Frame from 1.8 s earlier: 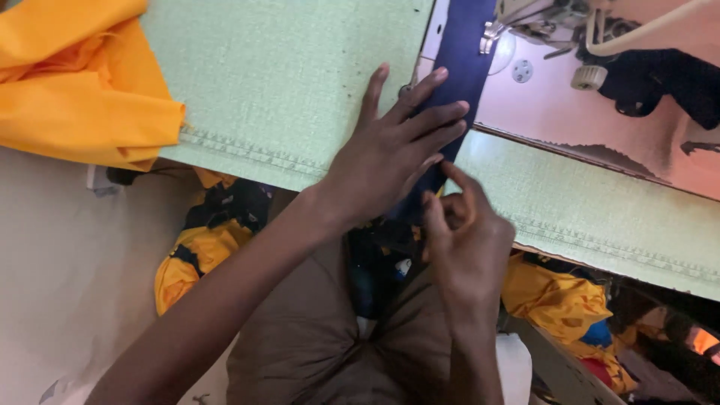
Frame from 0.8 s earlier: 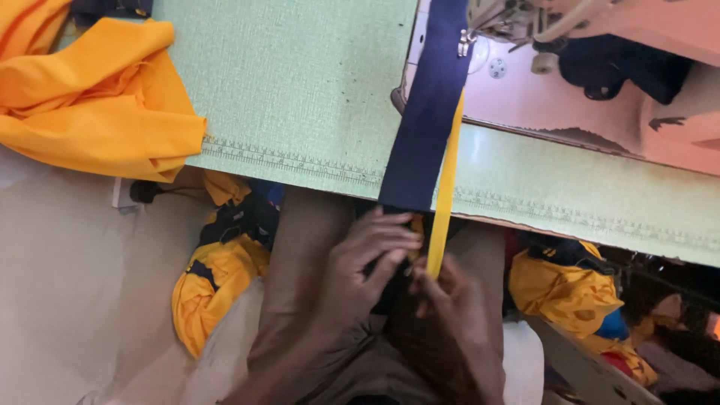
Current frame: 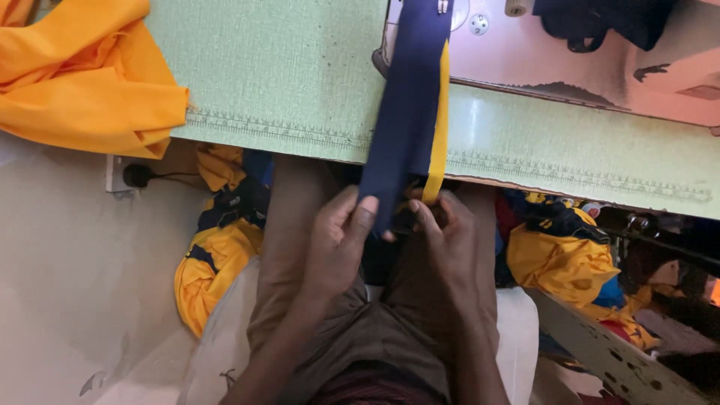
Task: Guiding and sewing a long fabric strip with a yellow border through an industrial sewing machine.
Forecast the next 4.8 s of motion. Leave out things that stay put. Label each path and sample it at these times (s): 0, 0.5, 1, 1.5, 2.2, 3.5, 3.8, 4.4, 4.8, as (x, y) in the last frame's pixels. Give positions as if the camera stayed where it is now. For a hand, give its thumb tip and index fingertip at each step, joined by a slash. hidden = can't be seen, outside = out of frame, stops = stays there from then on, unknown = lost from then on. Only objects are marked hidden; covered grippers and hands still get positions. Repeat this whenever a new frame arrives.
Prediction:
navy blue fabric strip: (405, 118) (404, 121) (409, 116) (418, 108) (420, 111) (421, 46) (419, 36) (419, 42) (415, 90)
narrow yellow trim strip: (440, 135) (421, 171) (427, 150) hidden hidden hidden hidden (436, 99) (439, 138)
left hand: (371, 198)/(382, 206) (414, 223)/(413, 217) (411, 212)/(394, 230) (417, 191)/(411, 195) (406, 200)/(388, 222) (411, 110)/(437, 73) (396, 99)/(423, 80) (409, 117)/(431, 83) (387, 205)/(364, 174)
right hand: (412, 206)/(417, 200) (401, 277)/(405, 281) (421, 192)/(414, 183) (412, 195)/(416, 184) (407, 209)/(404, 202) (408, 149)/(419, 123) (415, 112)/(420, 91) (424, 131)/(437, 112) (429, 222)/(425, 212)

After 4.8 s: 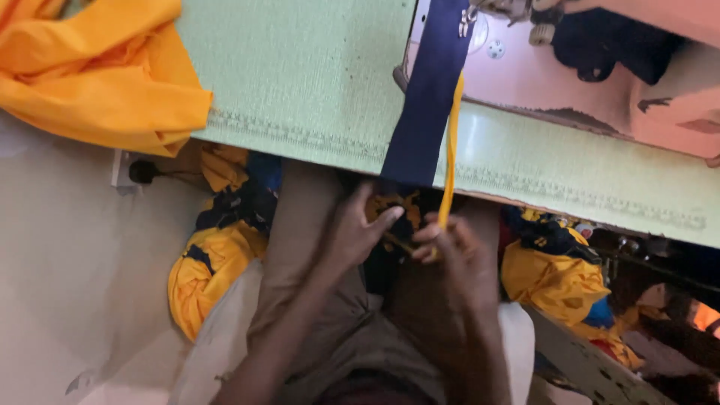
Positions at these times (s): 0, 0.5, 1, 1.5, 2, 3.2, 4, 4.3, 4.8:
navy blue fabric strip: (430, 104) (420, 133) (452, 179) (448, 182) (419, 123) (427, 124) (417, 129) (418, 128) (428, 126)
narrow yellow trim strip: (451, 152) (559, 214) (391, 254) (391, 254) (391, 254) (436, 191) (437, 163) (441, 152) hidden
left hand: (395, 214)/(373, 183) (390, 231)/(385, 225) (403, 367)/(403, 347) (411, 353)/(406, 280) (385, 207)/(385, 201) (430, 232)/(419, 235) (423, 220)/(415, 219) (419, 219)/(411, 224) (426, 207)/(421, 209)
right hand: (436, 233)/(432, 223) (515, 329)/(512, 301) (457, 259)/(455, 248) (475, 187)/(487, 189) (387, 249)/(387, 245) (447, 204)/(431, 198) (408, 254)/(410, 255) (425, 201)/(421, 197) (417, 207)/(422, 202)

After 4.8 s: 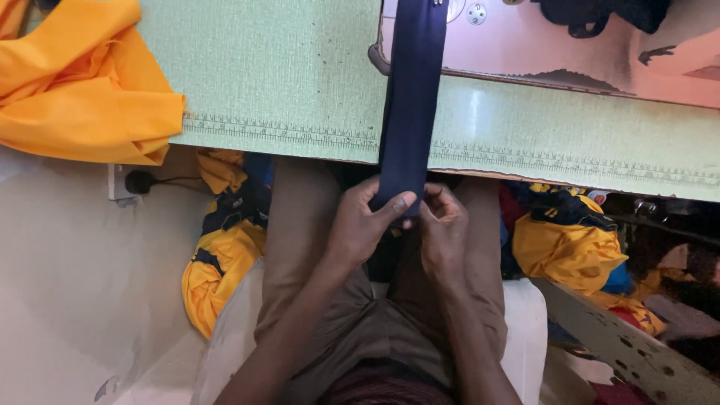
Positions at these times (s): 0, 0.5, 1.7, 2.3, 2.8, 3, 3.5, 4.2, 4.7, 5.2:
navy blue fabric strip: (411, 110) (411, 110) (402, 142) (417, 34) (417, 31) (405, 65) (402, 151) (413, 97) (402, 129) (398, 111)
narrow yellow trim strip: hidden hidden (408, 212) (415, 164) (423, 115) (430, 144) (434, 150) (436, 138) (439, 151) (418, 166)
left hand: (415, 195)/(411, 197) (410, 191)/(404, 190) (431, 117)/(440, 45) (405, 118)/(428, 86) (409, 105)/(434, 72) (385, 191)/(397, 176) (404, 274)/(384, 301) (384, 185)/(376, 180) (384, 210)/(394, 195) (409, 221)/(402, 214)
right hand: (410, 194)/(414, 189) (402, 191)/(406, 177) (403, 219)/(416, 210) (408, 133)/(414, 109) (425, 108)/(429, 83) (414, 215)/(422, 202) (413, 219)/(413, 207) (413, 187)/(413, 185) (432, 223)/(431, 218) (397, 286)/(399, 284)

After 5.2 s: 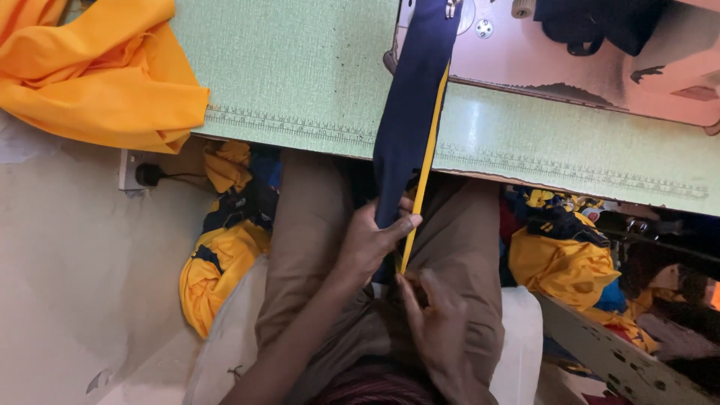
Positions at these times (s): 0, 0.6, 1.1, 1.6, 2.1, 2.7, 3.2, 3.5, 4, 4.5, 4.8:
navy blue fabric strip: (409, 113) (412, 114) (423, 111) (425, 114) (423, 118) (408, 159) (429, 52) (426, 50) (417, 113) (418, 92) (418, 137)
narrow yellow trim strip: (428, 163) (431, 148) hidden hidden hidden hidden hidden (430, 119) (443, 142) (444, 142) (450, 142)
left hand: (415, 218)/(408, 211) (413, 209)/(404, 203) (419, 195)/(414, 194) (413, 197)/(412, 199) (410, 206)/(388, 205) (438, 136)/(450, 66) (422, 112)/(438, 77) (414, 111)/(435, 84) (436, 59)/(450, 37) (386, 183)/(364, 163) (384, 211)/(392, 212)
right hand: (401, 281)/(403, 279) (416, 198)/(416, 196) (409, 180)/(417, 166) (411, 197)/(414, 193) (413, 213)/(412, 202) (406, 216)/(418, 209) (409, 155)/(416, 137) (420, 122)/(425, 101) (442, 67)/(448, 46) (408, 207)/(417, 201) (412, 199)/(413, 201)

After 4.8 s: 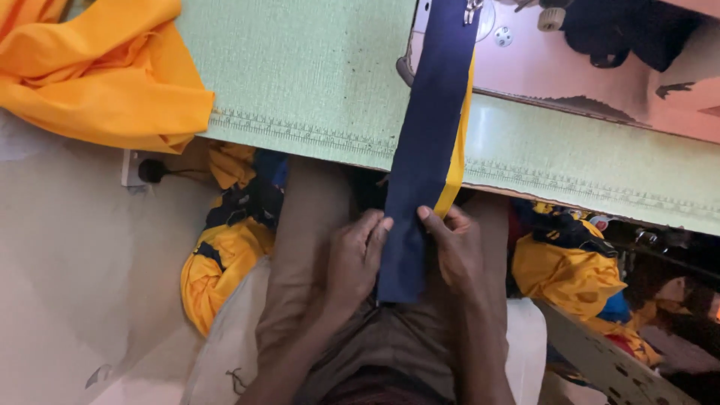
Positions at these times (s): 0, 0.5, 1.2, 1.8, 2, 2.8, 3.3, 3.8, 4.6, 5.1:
navy blue fabric strip: (425, 146) (422, 125) (423, 124) (420, 123) (420, 124) (430, 124) (431, 127) (433, 127) (419, 168) (444, 52)
narrow yellow trim strip: (459, 152) (429, 187) (450, 160) (434, 164) (437, 160) hidden hidden hidden hidden hidden
left hand: (388, 222)/(396, 222) (423, 232)/(410, 224) (412, 225)/(409, 220) (420, 207)/(412, 217) (420, 221)/(414, 225) (421, 204)/(418, 202) (417, 210)/(406, 220) (417, 217)/(408, 222) (445, 141)/(460, 70) (420, 118)/(455, 82)
right hand: (417, 209)/(417, 211) (395, 300)/(404, 294) (438, 214)/(438, 211) (421, 228)/(426, 223) (430, 207)/(426, 197) (419, 194)/(427, 181) (414, 213)/(413, 202) (422, 217)/(413, 215) (415, 222)/(432, 204) (420, 155)/(433, 128)

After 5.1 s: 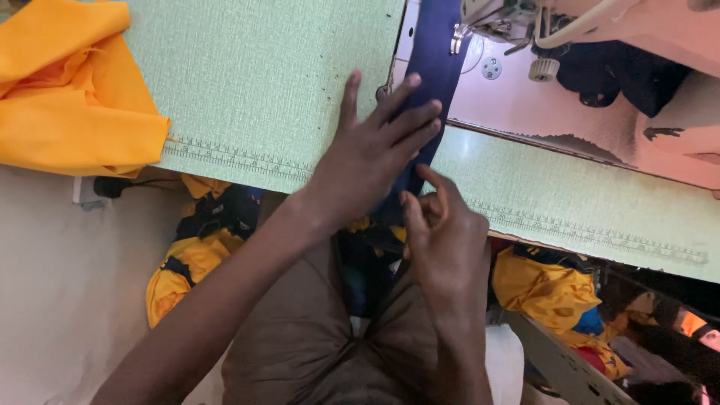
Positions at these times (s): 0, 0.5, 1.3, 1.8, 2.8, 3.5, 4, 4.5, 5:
navy blue fabric strip: (433, 84) (415, 151) (421, 165) (419, 158) (407, 170) (406, 167) (409, 163) (414, 171) (415, 158)
narrow yellow trim strip: hidden (436, 205) (445, 194) (437, 192) (416, 222) (430, 198) (423, 199) hidden hidden
left hand: (406, 149)/(444, 116) (424, 102)/(453, 81) (395, 266)/(390, 262) (383, 244)/(371, 229) (408, 264)/(400, 247) (408, 250)/(396, 251) (411, 250)/(392, 258) (396, 240)/(398, 237) (401, 248)/(400, 231)
right hand: (404, 196)/(419, 165) (432, 123)/(448, 95) (411, 251)/(416, 230) (380, 260)/(388, 262) (383, 314)/(389, 313) (406, 268)/(411, 267) (407, 254)/(402, 243) (397, 245)/(395, 245) (399, 227)/(409, 208)

